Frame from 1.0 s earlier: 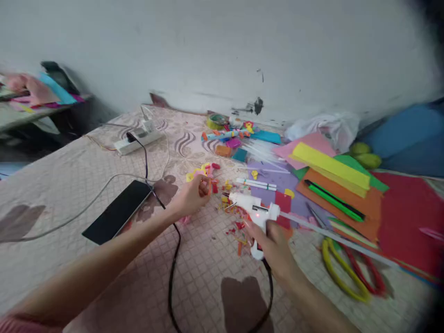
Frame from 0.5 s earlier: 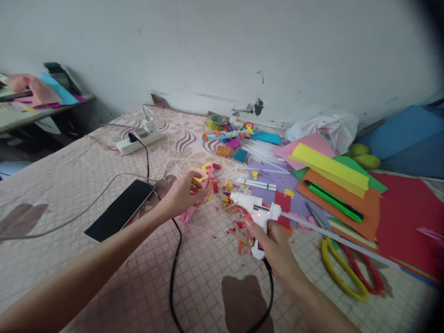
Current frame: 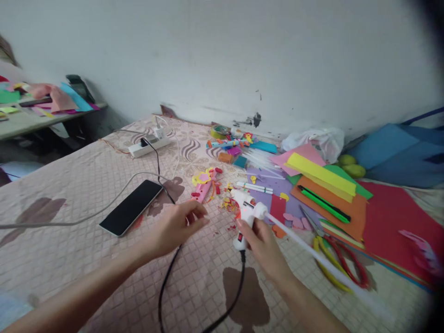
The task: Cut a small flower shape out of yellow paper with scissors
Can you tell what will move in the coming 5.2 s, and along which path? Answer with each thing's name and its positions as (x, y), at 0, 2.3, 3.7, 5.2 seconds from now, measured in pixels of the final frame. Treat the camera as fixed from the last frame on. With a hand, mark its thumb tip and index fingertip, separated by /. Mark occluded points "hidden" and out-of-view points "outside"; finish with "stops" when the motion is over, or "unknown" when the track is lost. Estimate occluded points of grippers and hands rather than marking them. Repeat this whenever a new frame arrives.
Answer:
white hot glue gun: (246, 210) (178, 150) stops
pink decorated paper craft: (203, 188) (203, 188) (201, 178) (205, 173)
left hand: (207, 221)/(205, 221) (164, 183)/(164, 182) (197, 191)/(193, 177) (200, 185)/(199, 170)
right hand: (239, 221)/(240, 230) (254, 270)/(247, 262) (254, 261)/(248, 259) (273, 224)/(263, 224)

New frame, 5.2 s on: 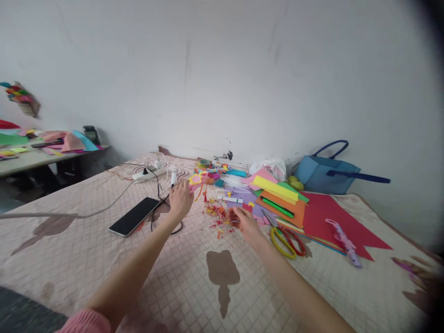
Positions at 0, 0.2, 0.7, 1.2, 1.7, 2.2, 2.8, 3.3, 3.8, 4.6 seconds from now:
pink decorated paper craft: (194, 187) (193, 189) (191, 192) (187, 195) stops
left hand: (190, 193)/(190, 183) (189, 194)/(188, 187) (191, 191)/(191, 187) (208, 228)/(205, 218) (219, 224)/(220, 226) (225, 229)/(226, 233) (237, 256)/(233, 257) (239, 258)/(236, 261) (239, 267)/(236, 267) (232, 243)/(236, 242)
right hand: (234, 207)/(230, 212) (244, 211)/(241, 215) (253, 217)/(250, 220) (255, 218)/(253, 221) (263, 215)/(262, 217) (274, 213)/(277, 217) (288, 211)/(290, 220) (285, 212)/(285, 216) (266, 221)/(264, 221) (268, 220)/(265, 220)

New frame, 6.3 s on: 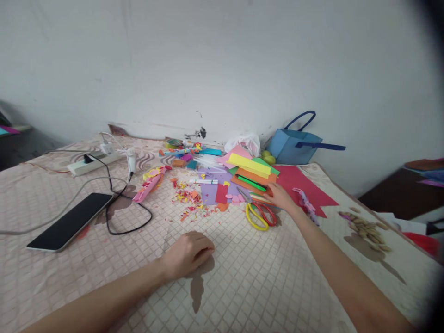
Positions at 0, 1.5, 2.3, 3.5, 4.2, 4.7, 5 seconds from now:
green and black marker: (252, 183) (236, 173) (221, 174) stops
right hand: (264, 193)/(262, 187) (237, 179)/(237, 175) (254, 192)/(254, 187) (271, 196)/(269, 197) (270, 196)/(266, 196) (265, 195)/(264, 196) (269, 192)/(265, 193)

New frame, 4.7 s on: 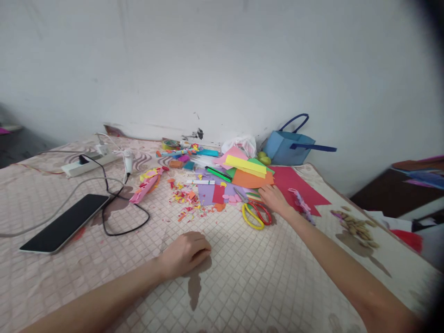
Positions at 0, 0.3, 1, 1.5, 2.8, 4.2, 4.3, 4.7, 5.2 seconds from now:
large yellow paper sheet: hidden (258, 197) (252, 194) (242, 199) stops
small yellow paper piece: hidden hidden hidden hidden (176, 199) (187, 200) stops
right hand: (261, 195)/(260, 196) (264, 192)/(261, 193) (258, 197)/(257, 198) (204, 199)/(198, 199) (181, 197)/(180, 196) (256, 188)/(253, 189) (259, 184)/(257, 185) (260, 190)/(260, 193) (242, 193)/(240, 194)

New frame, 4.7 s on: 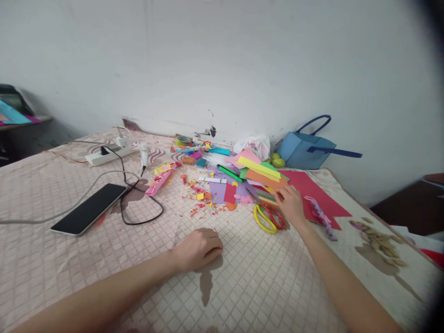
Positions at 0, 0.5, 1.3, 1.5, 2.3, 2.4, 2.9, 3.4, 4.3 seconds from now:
small yellow paper piece: (201, 196) (201, 196) (201, 196) (201, 196) (197, 197) (197, 199) (219, 195) (224, 210) (220, 214)
left hand: (222, 251)/(221, 254) (222, 251)/(221, 255) (222, 252)/(220, 256) (222, 253)/(219, 256) (222, 253)/(220, 255) (222, 253)/(220, 256) (217, 238)/(223, 234) (222, 209)/(221, 210) (221, 211)/(216, 214)
right hand: (275, 192)/(274, 195) (255, 194)/(252, 195) (230, 180)/(231, 175) (215, 185)/(217, 188) (200, 199)/(202, 196) (200, 198)/(202, 196) (223, 193)/(223, 194) (228, 208)/(227, 209) (221, 216)/(225, 217)

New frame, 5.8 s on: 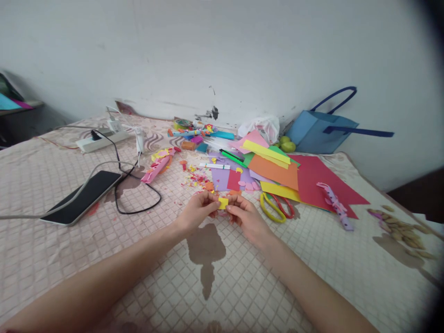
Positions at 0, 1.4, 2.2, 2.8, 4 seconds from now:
small yellow paper piece: (223, 203) (217, 196) (230, 209) (217, 190) (207, 179)
yellow and red scissors: (273, 203) (263, 193) (250, 202) (240, 213) (230, 221)
left hand: (223, 203)/(218, 205) (218, 195)/(212, 198) (225, 210)/(232, 205) (218, 189)/(211, 194) (208, 179)/(201, 183)
right hand: (227, 208)/(228, 205) (257, 198)/(259, 195) (234, 205)/(239, 204) (232, 208)/(229, 216) (223, 219)/(221, 225)

